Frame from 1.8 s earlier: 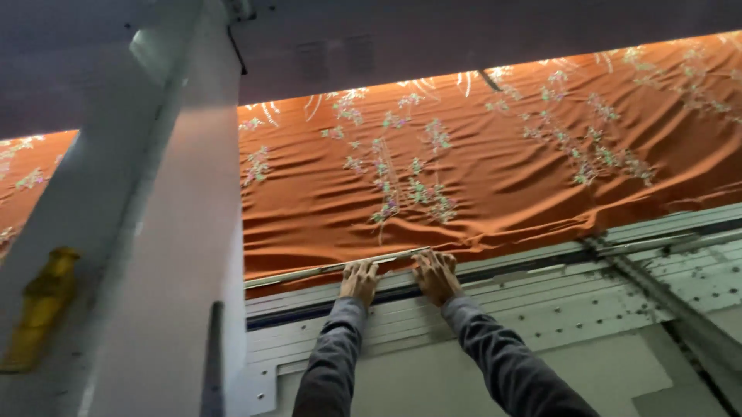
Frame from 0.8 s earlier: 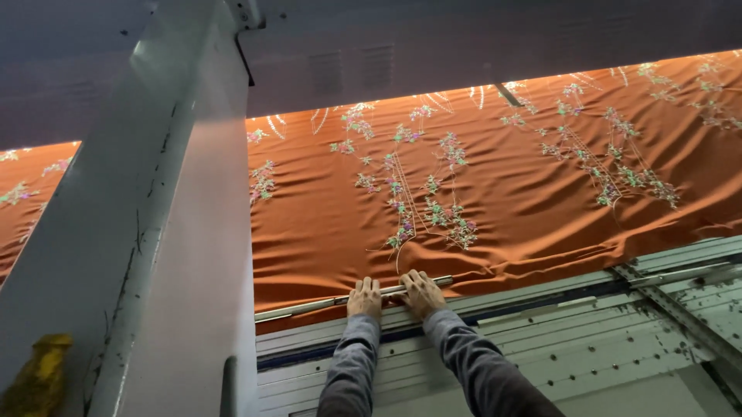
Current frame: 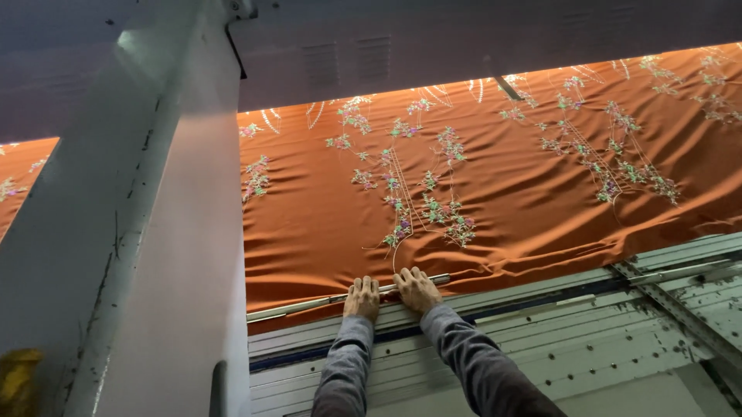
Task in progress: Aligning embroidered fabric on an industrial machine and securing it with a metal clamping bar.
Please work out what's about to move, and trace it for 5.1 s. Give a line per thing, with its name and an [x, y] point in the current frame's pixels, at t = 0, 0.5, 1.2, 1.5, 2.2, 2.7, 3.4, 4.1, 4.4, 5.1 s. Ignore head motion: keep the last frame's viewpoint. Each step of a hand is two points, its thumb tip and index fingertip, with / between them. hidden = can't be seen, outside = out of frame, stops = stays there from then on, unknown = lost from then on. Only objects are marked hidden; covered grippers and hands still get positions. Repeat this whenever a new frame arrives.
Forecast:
metal clamping bar: [392, 288] [390, 288] [383, 294] [390, 322] [413, 327] stops
metal clamping bar: [284, 310] [284, 310] [284, 310] [284, 310] [284, 310] [276, 309] [280, 301] [299, 310] [298, 348] [307, 342]
left hand: [377, 290]/[374, 286] [382, 292]/[374, 288] [375, 296]/[366, 296] [359, 318]/[354, 317] [302, 319]/[298, 307] [276, 310]/[281, 293] [262, 295]/[264, 279] [299, 309]/[298, 296] [297, 351]/[294, 327] [307, 361]/[308, 339]
right hand: [399, 293]/[399, 284] [397, 289]/[398, 284] [385, 297]/[390, 296] [392, 323]/[388, 314] [358, 326]/[363, 307] [288, 319]/[299, 304] [291, 300]/[289, 297] [301, 313]/[305, 302] [306, 355]/[298, 339] [317, 346]/[311, 322]

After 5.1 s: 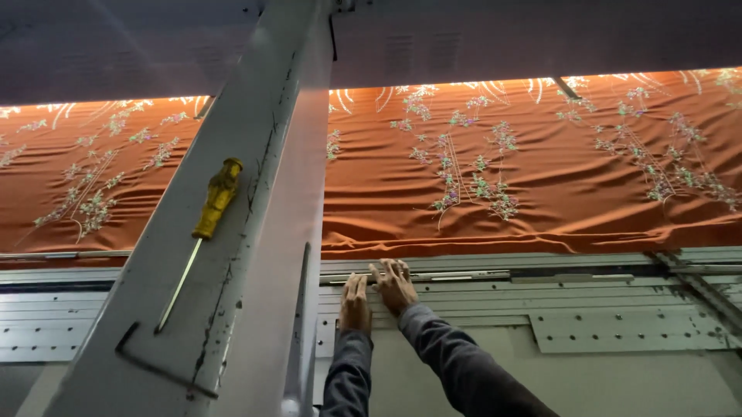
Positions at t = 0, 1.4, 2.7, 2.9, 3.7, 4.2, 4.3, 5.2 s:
left hand: [362, 296]/[366, 277] outside outside outside outside outside [691, 413]/[683, 384] [700, 292]/[709, 276]
right hand: [372, 286]/[370, 265] outside outside outside outside outside outside [732, 290]/[725, 278]

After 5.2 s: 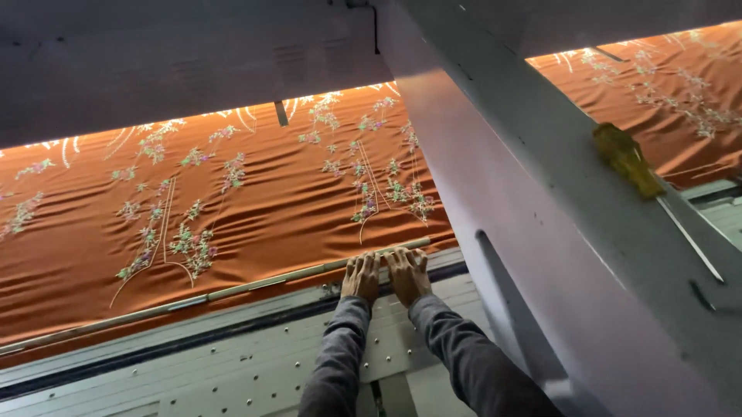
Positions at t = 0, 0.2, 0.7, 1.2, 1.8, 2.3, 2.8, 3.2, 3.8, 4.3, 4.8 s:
metal clamping bar: [380, 253] [379, 245] [379, 254] [379, 260] [379, 258] [388, 275] [406, 291] [413, 291] [420, 290] stops
metal clamping bar: [267, 281] [267, 281] [267, 281] [267, 281] [267, 281] [267, 281] [267, 281] [267, 281] [267, 281] [267, 281] [286, 285]
left hand: [375, 271]/[380, 253] [370, 256]/[372, 240] [376, 254]/[375, 253] [373, 261]/[369, 258] [369, 258]/[368, 259] [385, 275]/[378, 275] [383, 293]/[377, 291] [364, 297]/[358, 297] [321, 303]/[315, 287] [287, 310]/[281, 286] [296, 301]/[291, 283]
right hand: [388, 265]/[385, 254] [381, 252]/[377, 242] [390, 255]/[384, 247] [383, 256]/[382, 255] [388, 253]/[385, 254] [390, 275]/[391, 270] [403, 299]/[403, 291] [403, 304]/[403, 288] [348, 300]/[351, 282] [294, 301]/[297, 282] [294, 298]/[293, 284]

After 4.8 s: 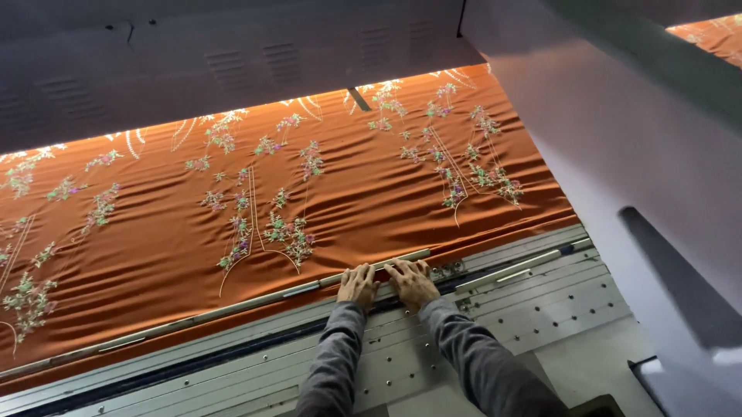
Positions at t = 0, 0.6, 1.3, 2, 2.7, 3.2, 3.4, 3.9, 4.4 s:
metal clamping bar: [377, 266] [380, 259] [369, 257] [374, 309] [381, 307] [399, 297] stops
metal clamping bar: [261, 301] [261, 301] [261, 301] [261, 301] [261, 301] [261, 301] [261, 301] [274, 292] [291, 284]
left hand: [383, 282]/[374, 266] [373, 264]/[370, 260] [358, 254]/[360, 253] [375, 320]/[366, 305] [327, 358]/[317, 338] [275, 353]/[267, 338] [265, 346]/[259, 329] [284, 307]/[282, 291] [303, 283]/[299, 280]
right hand: [387, 278]/[383, 265] [381, 260]/[388, 252] [382, 248]/[381, 246] [389, 312]/[381, 307] [346, 345]/[341, 323] [288, 345]/[284, 330] [274, 337]/[273, 324] [297, 292]/[291, 285] [305, 281]/[305, 277]

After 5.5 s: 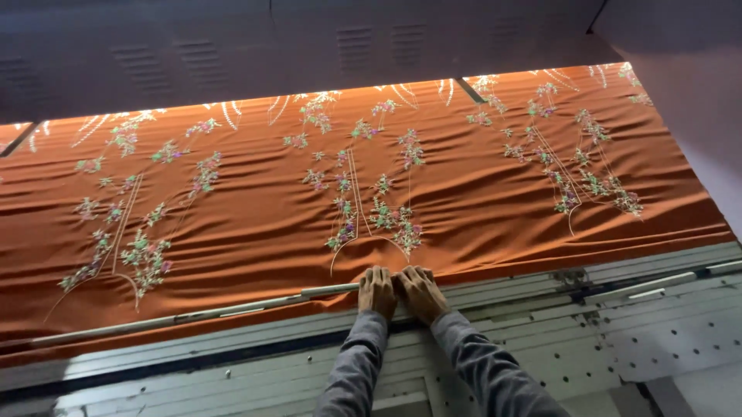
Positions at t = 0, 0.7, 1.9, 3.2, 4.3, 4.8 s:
metal clamping bar: [371, 285] [391, 338] [344, 343] hidden hidden hidden
metal clamping bar: [243, 308] [243, 308] [249, 308] [252, 294] [240, 364] [244, 363]
left hand: [394, 277]/[387, 278] [349, 335]/[346, 322] [248, 317]/[242, 302] [238, 287]/[236, 294] [169, 374]/[164, 356] [89, 393]/[85, 373]
right hand: [403, 285]/[396, 281] [396, 349]/[390, 324] [248, 313]/[250, 307] [236, 294]/[253, 294] [181, 382]/[189, 359] [69, 401]/[79, 380]

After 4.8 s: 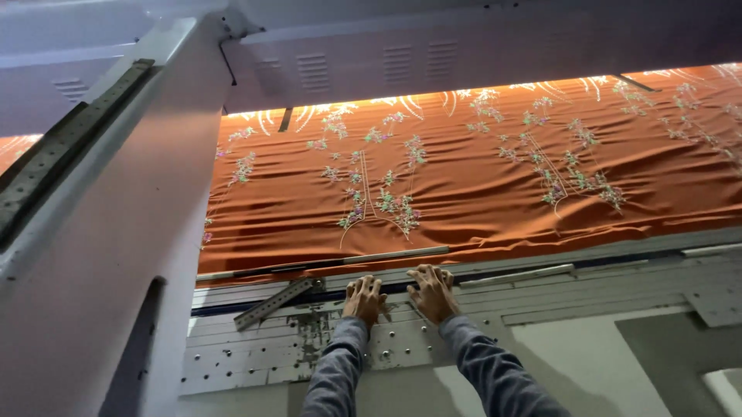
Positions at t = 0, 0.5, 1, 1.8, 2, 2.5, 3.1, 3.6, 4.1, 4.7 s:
left hand: [388, 296]/[380, 282] [392, 281]/[388, 268] [390, 259]/[387, 259] [382, 260]/[388, 255] [380, 256]/[387, 250] [389, 252]/[386, 251] [395, 270]/[397, 264] [351, 288]/[350, 282] [302, 287]/[302, 283] [285, 287]/[284, 273]
right hand: [406, 287]/[407, 274] [399, 267]/[396, 255] [391, 264]/[393, 252] [395, 252]/[396, 253] [394, 248]/[393, 251] [393, 247]/[394, 246] [398, 267]/[394, 260] [392, 292]/[393, 284] [338, 288]/[337, 280] [285, 277]/[285, 268]

